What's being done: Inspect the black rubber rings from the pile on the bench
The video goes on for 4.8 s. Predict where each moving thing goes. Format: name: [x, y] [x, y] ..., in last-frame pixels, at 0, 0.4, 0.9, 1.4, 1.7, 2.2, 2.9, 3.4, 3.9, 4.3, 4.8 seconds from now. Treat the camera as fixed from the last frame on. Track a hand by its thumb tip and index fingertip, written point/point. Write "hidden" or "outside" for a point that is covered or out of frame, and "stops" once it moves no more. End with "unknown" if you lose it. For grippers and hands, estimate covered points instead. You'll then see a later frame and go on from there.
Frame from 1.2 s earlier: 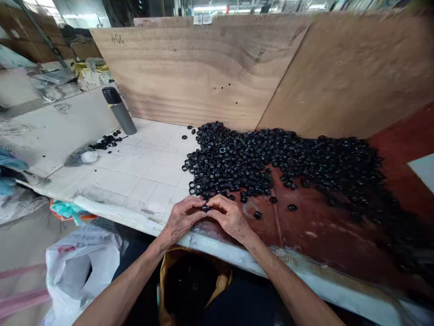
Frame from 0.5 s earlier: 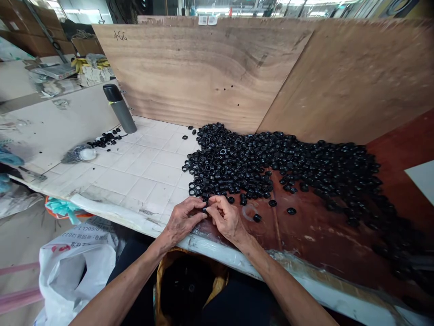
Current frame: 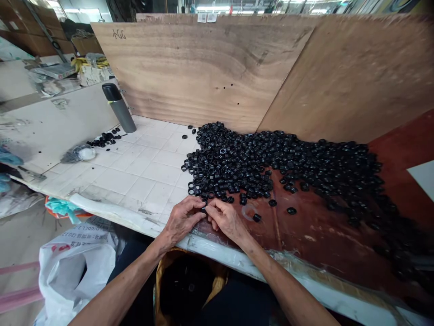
black rubber ring: [204, 210] [203, 208] [204, 207] [205, 210] [204, 208] [202, 207] [197, 237] [195, 264] [193, 273] hidden hidden
left hand: [204, 214]/[206, 206] [204, 214]/[203, 205] [204, 215]/[202, 207] [207, 216]/[209, 211] [205, 214]/[203, 208] [202, 213]/[201, 206] [195, 242]/[198, 234] [194, 275]/[195, 261] [189, 279]/[196, 271] [189, 257]/[189, 251] [202, 194]/[204, 193]
right hand: [207, 208]/[209, 215] [207, 211]/[205, 208] [206, 208]/[207, 209] [208, 205]/[208, 212] [207, 210]/[206, 210] [205, 211]/[206, 211] [200, 242]/[198, 235] [200, 266]/[199, 269] [197, 271]/[196, 276] [205, 241]/[205, 248] [209, 205]/[207, 201]

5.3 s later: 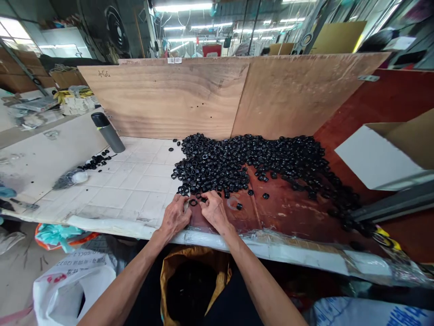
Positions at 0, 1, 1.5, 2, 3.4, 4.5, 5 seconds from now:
black rubber ring: [203, 199] [194, 198] [193, 199] [192, 201] [193, 199] [193, 199] [190, 203]
right hand: [204, 203]/[201, 198] [197, 203]/[195, 193] [195, 201]/[196, 194] [197, 200]/[196, 206] [193, 202]/[195, 199] [197, 199]/[194, 195] [193, 204]/[190, 204]

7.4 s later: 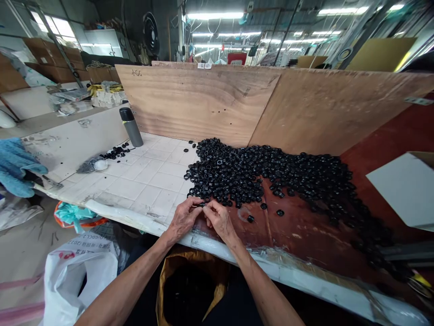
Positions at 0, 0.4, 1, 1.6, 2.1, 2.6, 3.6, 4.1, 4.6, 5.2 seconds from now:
black rubber ring: hidden hidden [223, 203] [213, 203] [213, 205] [215, 204] [213, 204] [211, 208] hidden hidden
left hand: [202, 208]/[204, 203] [197, 216]/[200, 211] [207, 204]/[209, 205] [213, 206]/[212, 201] [215, 208]/[215, 202] [215, 209]/[216, 203] [213, 208]/[214, 203] [212, 211]/[213, 208] [205, 236]/[204, 238] [203, 207]/[205, 205]
right hand: [204, 207]/[205, 213] [200, 211]/[201, 215] [223, 205]/[221, 202] [216, 206]/[214, 199] [217, 205]/[217, 198] [218, 203]/[221, 215] [217, 203]/[217, 212] [213, 210]/[212, 210] [219, 203]/[220, 197] [218, 206]/[220, 206]

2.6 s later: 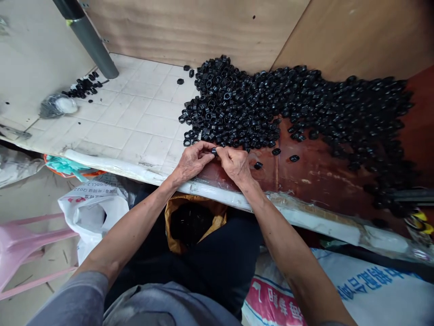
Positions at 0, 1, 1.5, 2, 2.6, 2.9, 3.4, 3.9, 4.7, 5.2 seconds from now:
left hand: [214, 156]/[216, 150] [212, 156]/[214, 151] [211, 159]/[212, 156] [202, 186]/[201, 187] [200, 155]/[203, 153] [204, 154]/[208, 146] [209, 155]/[212, 149] [209, 158]/[209, 152] [209, 156]/[211, 152] [207, 155]/[209, 149]
right hand: [218, 151]/[221, 163] [217, 150]/[217, 160] [212, 158]/[211, 159] [219, 150]/[221, 143] [219, 153]/[220, 153] [216, 150]/[216, 145] [211, 154]/[212, 149] [212, 155]/[210, 155] [212, 154]/[209, 153] [210, 154]/[214, 167]

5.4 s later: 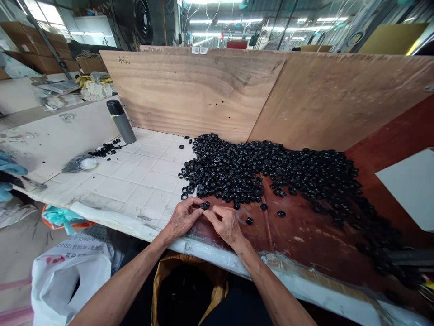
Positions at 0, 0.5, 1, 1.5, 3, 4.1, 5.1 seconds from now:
black rubber ring: [204, 207] [203, 229] hidden hidden hidden hidden hidden
black rubber ring: hidden [207, 205] [209, 210] [203, 208] [203, 209] [201, 239] hidden
left hand: [204, 210]/[206, 203] [199, 235]/[207, 229] [187, 204]/[189, 200] [203, 213]/[205, 204] [204, 213]/[206, 206] [199, 243]/[205, 242] [207, 210]/[208, 197]
right hand: [206, 211]/[209, 217] [204, 218]/[206, 223] [208, 211]/[204, 208] [208, 208]/[210, 212] [209, 206]/[210, 220] [210, 228]/[212, 231] [222, 203]/[225, 200]

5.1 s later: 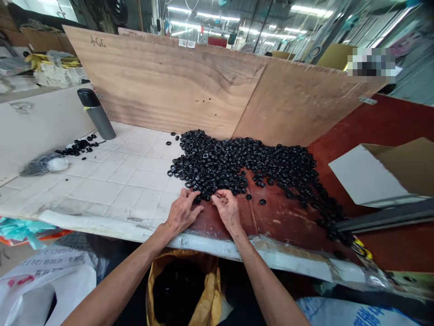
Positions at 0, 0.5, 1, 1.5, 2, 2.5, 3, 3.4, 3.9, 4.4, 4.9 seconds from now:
black rubber ring: hidden [197, 207] [187, 205] [196, 211] [198, 210] [198, 211] [198, 211] [197, 207] stops
left hand: [199, 205]/[200, 193] [195, 218]/[205, 212] [188, 209]/[185, 202] [194, 214]/[198, 208] [198, 215]/[199, 206] [199, 214]/[200, 210] [197, 214]/[199, 207] stops
right hand: [214, 197]/[216, 194] [212, 200]/[214, 199] [213, 199]/[213, 199] [204, 209]/[204, 205] [202, 212]/[199, 207] [200, 209]/[204, 218] [202, 206]/[200, 217] [201, 207]/[201, 216] [202, 208]/[203, 214] [202, 208]/[199, 208] [202, 206]/[199, 210]

